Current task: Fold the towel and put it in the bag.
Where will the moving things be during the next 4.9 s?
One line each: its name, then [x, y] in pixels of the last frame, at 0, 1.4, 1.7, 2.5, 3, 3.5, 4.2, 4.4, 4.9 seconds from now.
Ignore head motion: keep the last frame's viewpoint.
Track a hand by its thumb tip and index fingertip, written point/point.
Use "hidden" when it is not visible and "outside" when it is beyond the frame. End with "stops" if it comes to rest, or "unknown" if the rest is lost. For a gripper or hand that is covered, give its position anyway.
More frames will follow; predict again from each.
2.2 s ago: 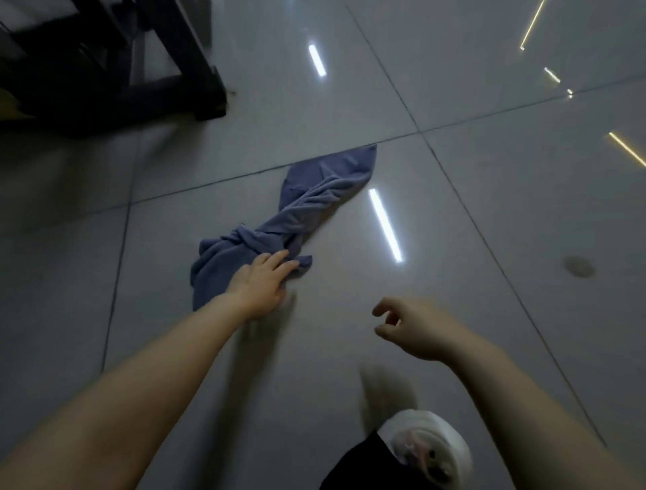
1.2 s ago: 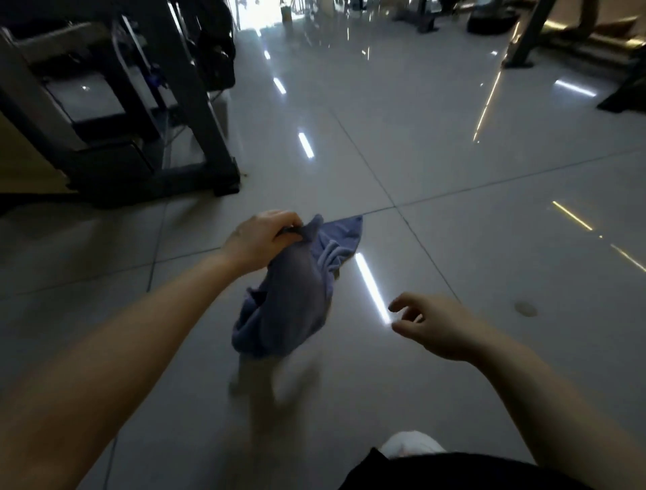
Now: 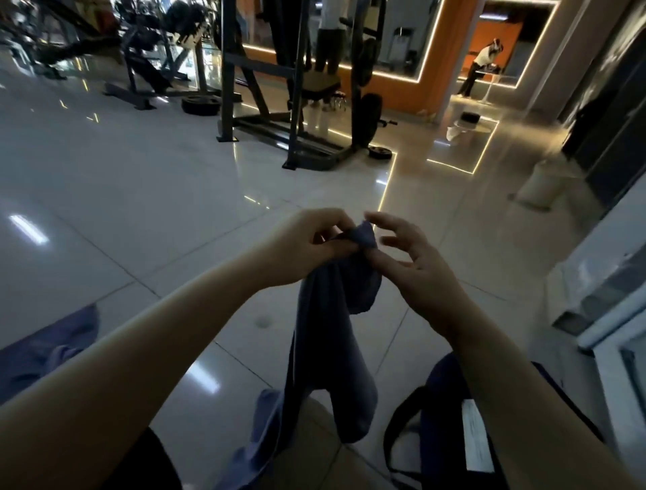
purple Yoga Fitness towel: [323, 349] [354, 318] [335, 312] [298, 332] [334, 302] [330, 318] [344, 332] [292, 343] [289, 366]
left hand: [354, 246]/[359, 243] [295, 264]/[292, 264] [305, 256]/[302, 256] [304, 308]/[304, 301] [240, 266]/[246, 268] [217, 249]/[217, 250] [341, 304]/[343, 268] [333, 282]/[336, 273] [299, 283]/[297, 272]
right hand: [366, 247]/[364, 214] [468, 271]/[471, 268] [413, 252]/[415, 249] [347, 243]/[344, 240] [432, 256]/[431, 254] [452, 273]/[451, 271] [348, 270]/[345, 268] [331, 271]/[329, 265] [346, 267]/[340, 261]

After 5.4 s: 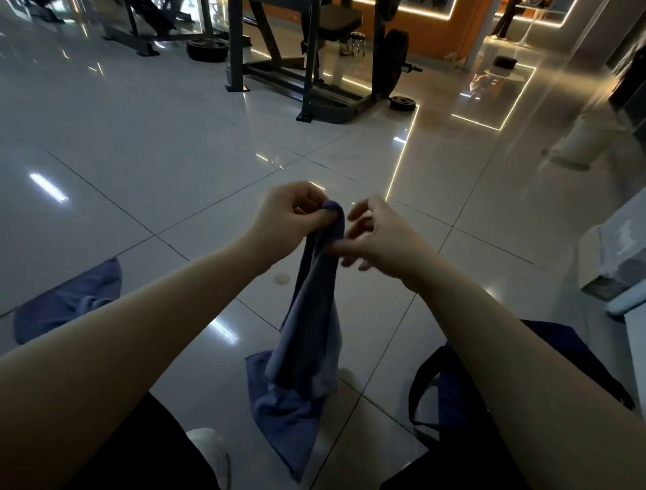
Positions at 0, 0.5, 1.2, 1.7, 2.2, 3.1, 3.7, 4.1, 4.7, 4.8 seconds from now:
purple Yoga Fitness towel: [306, 349] [291, 343] [375, 319] [341, 402] [320, 383] [383, 332] [340, 338] [331, 304] [335, 304] [347, 278]
left hand: [332, 212]/[330, 209] [326, 215]/[321, 208] [385, 384]/[386, 379] [386, 296]/[387, 290] [373, 265]/[375, 260] [379, 427]/[387, 436] [312, 295]/[315, 295] [231, 206]/[232, 208] [230, 59]/[221, 48] outside
right hand: [326, 245]/[343, 220] [301, 264]/[306, 260] [411, 240]/[403, 235] [382, 286]/[369, 288] [377, 288]/[358, 276] [435, 244]/[422, 221] [450, 239]/[448, 237] [443, 240]/[445, 241] [568, 71]/[580, 49] outside

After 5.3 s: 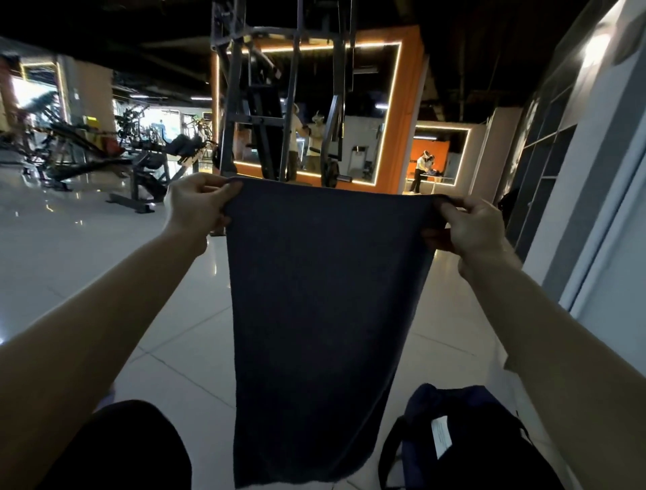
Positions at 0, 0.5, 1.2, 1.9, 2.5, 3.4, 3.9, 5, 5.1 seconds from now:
purple Yoga Fitness towel: [321, 328] [319, 347] [300, 393] [298, 435] [298, 448] [298, 431] [298, 433] [296, 441] [297, 432]
left hand: [239, 179]/[231, 183] [262, 221]/[257, 225] [267, 308]/[266, 308] [258, 398]/[258, 397] [256, 477]/[267, 449] outside/[251, 475] [266, 422]/[265, 426] [240, 460]/[247, 466] [241, 452]/[249, 451]
right hand: [440, 198]/[440, 194] [398, 235]/[398, 239] [348, 311]/[346, 313] [342, 397]/[339, 397] [321, 481]/[313, 442] outside/[315, 474] [342, 422]/[339, 415] [343, 471]/[339, 474] [343, 460]/[339, 461]

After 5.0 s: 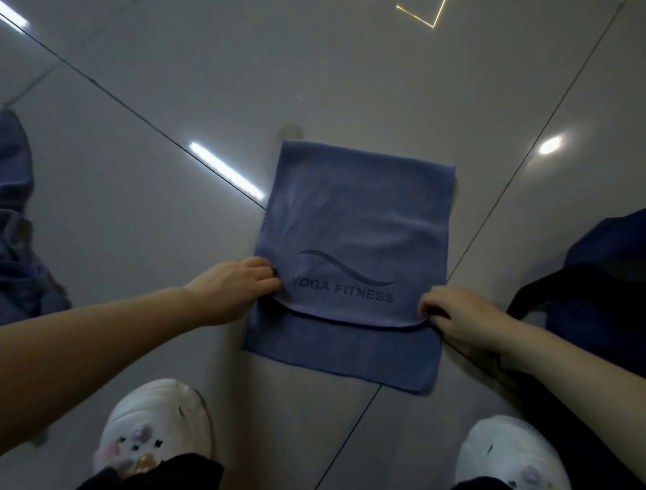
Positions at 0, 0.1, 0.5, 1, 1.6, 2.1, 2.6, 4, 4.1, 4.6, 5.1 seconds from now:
purple Yoga Fitness towel: [353, 263] [356, 247] [357, 245] [359, 261] [355, 273] [357, 258] [358, 248] [363, 245] stops
left hand: [251, 297]/[268, 295] [256, 274]/[270, 271] [258, 291]/[263, 291] [269, 262]/[278, 256] [256, 359]/[260, 354] [268, 364]/[276, 340] [286, 355]/[304, 339] [271, 336]/[297, 300] [277, 321]/[299, 292] [288, 276]/[286, 269] [288, 254]/[284, 256]
right hand: [430, 315]/[420, 314] [433, 296]/[424, 294] [457, 305]/[455, 306] [492, 274]/[486, 275] [449, 413]/[440, 378] [450, 302]/[450, 296] [437, 286]/[442, 277] [453, 282]/[452, 285] [451, 282]/[451, 285] [449, 287]/[451, 286] [456, 289]/[459, 290]

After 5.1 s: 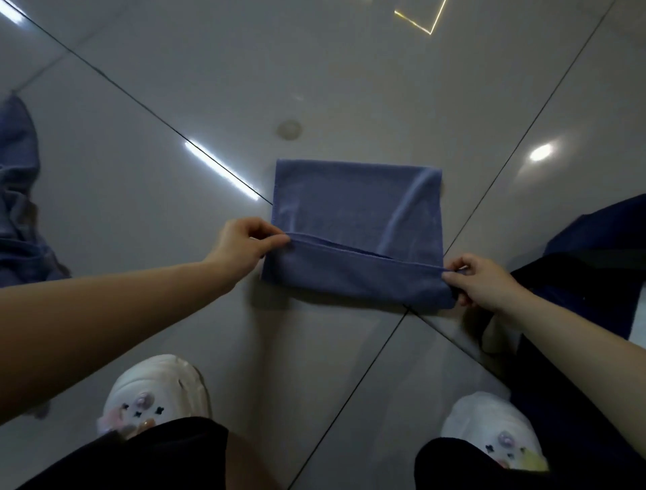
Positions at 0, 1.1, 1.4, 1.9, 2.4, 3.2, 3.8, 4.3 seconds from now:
purple Yoga Fitness towel: [358, 232] hidden hidden hidden hidden [356, 338] [356, 263] [350, 276]

